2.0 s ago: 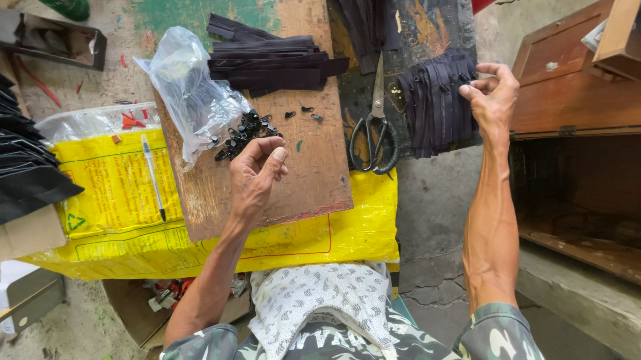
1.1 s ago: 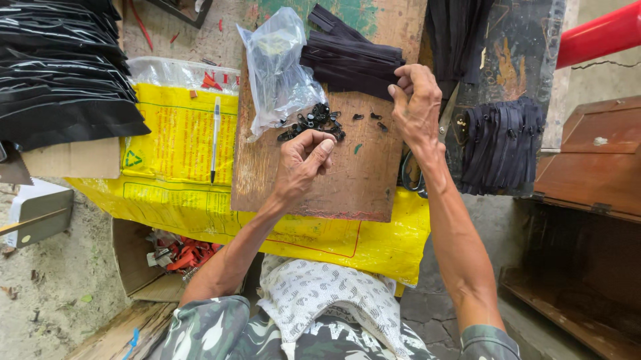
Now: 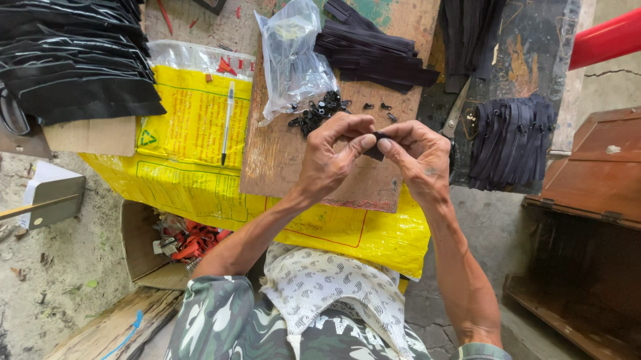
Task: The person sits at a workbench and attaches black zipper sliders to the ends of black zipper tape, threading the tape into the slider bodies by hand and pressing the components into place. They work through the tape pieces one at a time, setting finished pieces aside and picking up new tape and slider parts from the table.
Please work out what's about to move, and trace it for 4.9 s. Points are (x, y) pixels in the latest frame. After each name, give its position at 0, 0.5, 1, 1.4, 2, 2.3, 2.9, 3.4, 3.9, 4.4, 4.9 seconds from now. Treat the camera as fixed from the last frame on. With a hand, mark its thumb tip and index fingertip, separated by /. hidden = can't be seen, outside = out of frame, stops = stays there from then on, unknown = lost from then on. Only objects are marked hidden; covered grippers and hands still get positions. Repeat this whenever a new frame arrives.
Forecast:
black zipper tape: (373, 150) (367, 160) (357, 157) (345, 172) (331, 169) (334, 169) (340, 169) (342, 171) (337, 170) (318, 167) (333, 179)
black zipper slider: (392, 117) (392, 117) (392, 117) (392, 117) (348, 123) (363, 127) (371, 132) (372, 132) (373, 131) (392, 113) (392, 113)
black zipper slider: hidden hidden hidden hidden hidden hidden hidden hidden hidden (332, 117) (358, 133)
left hand: (371, 141)/(371, 127) (370, 140)/(370, 138) (366, 161)/(365, 154) (351, 166)/(350, 162) (335, 145)/(338, 148) (339, 147)/(342, 149) (345, 148)/(346, 151) (347, 148)/(350, 151) (342, 148)/(343, 152) (321, 145)/(323, 145) (338, 160)/(343, 160)
right hand: (382, 143)/(382, 134) (376, 143)/(377, 137) (375, 147)/(370, 149) (370, 143)/(366, 142) (357, 125)/(351, 117) (366, 133)/(364, 122) (365, 132)/(364, 128) (370, 125)/(367, 126) (378, 128)/(375, 125) (341, 122)/(338, 115) (365, 134)/(363, 128)

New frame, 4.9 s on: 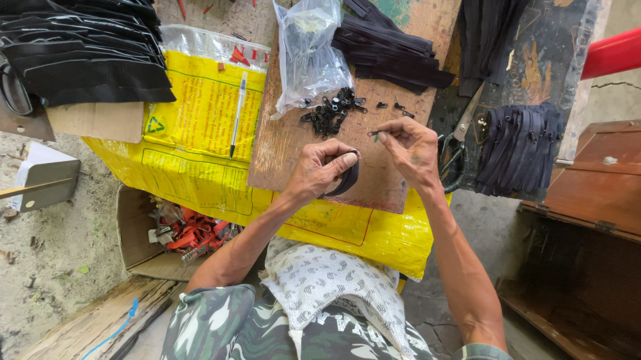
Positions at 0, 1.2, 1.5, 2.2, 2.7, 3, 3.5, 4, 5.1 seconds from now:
black zipper tape: (348, 178) (365, 175) (365, 174) (370, 163) (376, 164) (376, 170) stops
black zipper slider: (374, 133) (386, 146) (384, 147) (378, 139) (383, 145) (384, 147) (385, 153) (390, 153) (388, 147)
left hand: (353, 159)/(357, 159) (378, 151)/(380, 152) (378, 150)/(379, 152) (373, 140)/(371, 146) (378, 150)/(376, 152) (378, 154)/(374, 156) (376, 156)/(376, 156) (381, 155)/(382, 154) (378, 151)/(383, 150)
right hand: (380, 134)/(378, 128) (390, 148)/(390, 139) (387, 152)/(387, 144) (387, 150)/(395, 120) (391, 160)/(397, 127) (389, 161)/(390, 125) (388, 163)/(386, 140) (387, 166)/(387, 159) (391, 158)/(391, 138)

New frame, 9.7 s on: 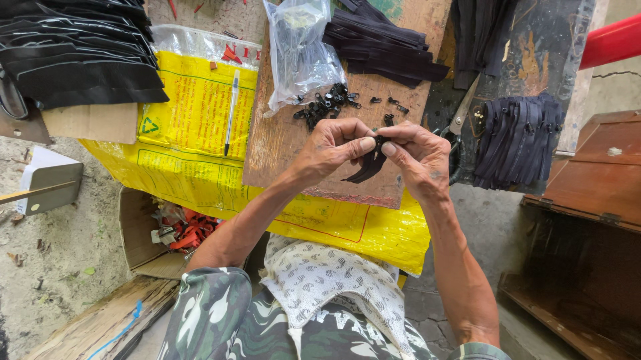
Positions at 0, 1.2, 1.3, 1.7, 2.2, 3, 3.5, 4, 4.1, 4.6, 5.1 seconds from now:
black zipper tape: (369, 165) (371, 165) (370, 165) (371, 161) (374, 161) (364, 153) (362, 148) (364, 146) (364, 146) (367, 154) (388, 156)
left hand: (371, 142)/(374, 144) (372, 143)/(376, 143) (373, 143)/(375, 145) (375, 141)/(374, 145) (376, 138)/(378, 143) (368, 124)/(369, 132) (365, 116)/(364, 123) (375, 129)/(371, 134) (370, 126)/(369, 132) (370, 120)/(368, 129) (376, 128)/(376, 129)
right hand: (384, 148)/(384, 133) (385, 148)/(387, 133) (384, 149)/(386, 135) (385, 143)/(385, 139) (387, 139)/(391, 139) (373, 145)/(377, 134) (371, 142)/(383, 134) (374, 140)/(381, 122) (377, 139)/(381, 127) (382, 139)/(381, 137) (385, 149)/(392, 143)

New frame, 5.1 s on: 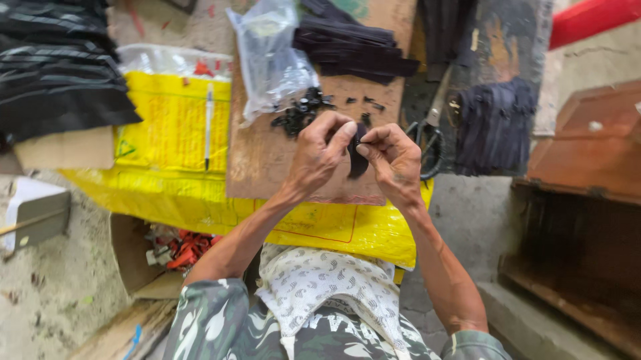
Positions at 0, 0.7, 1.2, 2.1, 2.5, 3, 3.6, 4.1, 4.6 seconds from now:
black zipper tape: (358, 155) (466, 142) (459, 131) stops
black zipper tape: hidden (383, 65) (383, 65) (380, 62) (367, 132) (353, 165) (347, 164) (339, 171) (307, 168)
black zipper slider: (361, 144) (421, 122) (463, 106) stops
left hand: (351, 127)/(352, 128) (343, 136)/(343, 130) (333, 141)/(335, 136) (326, 134)/(328, 128) (361, 143)/(370, 124) (356, 141)/(360, 133) (352, 141)/(351, 137) (349, 157)/(347, 146) (310, 147)/(312, 147)
right hand: (364, 148)/(369, 141) (468, 113)/(483, 103) (439, 139)/(443, 128) (409, 74)/(416, 60) (376, 137)/(377, 124) (360, 149)/(366, 135) (360, 142)/(359, 139) (358, 138)/(354, 138) (331, 106)/(330, 103)

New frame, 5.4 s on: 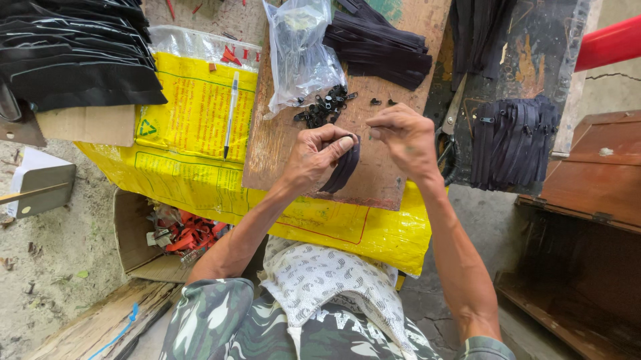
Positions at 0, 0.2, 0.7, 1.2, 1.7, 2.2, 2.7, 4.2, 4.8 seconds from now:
black zipper tape: (344, 168) (350, 172) (359, 176) (359, 174) (365, 153) (373, 162) (374, 165) (370, 168) (377, 168)
black zipper slider: (373, 126) (395, 128) (385, 142) (381, 142) (376, 123) (379, 140) (381, 143) stops
left hand: (350, 143)/(355, 141) (362, 145)/(366, 142) (376, 148)/(378, 150) (374, 147)/(376, 148) (368, 131)/(371, 136) (372, 144)/(371, 150) (376, 151)/(372, 154) (376, 144)/(382, 141) (378, 144)/(380, 145)
right hand: (372, 134)/(370, 124) (404, 129)/(401, 117) (394, 144)/(392, 134) (385, 145)/(384, 136) (387, 136)/(385, 116) (392, 156)/(396, 125) (390, 157)/(395, 126) (388, 150)/(390, 132) (390, 149)/(390, 134)

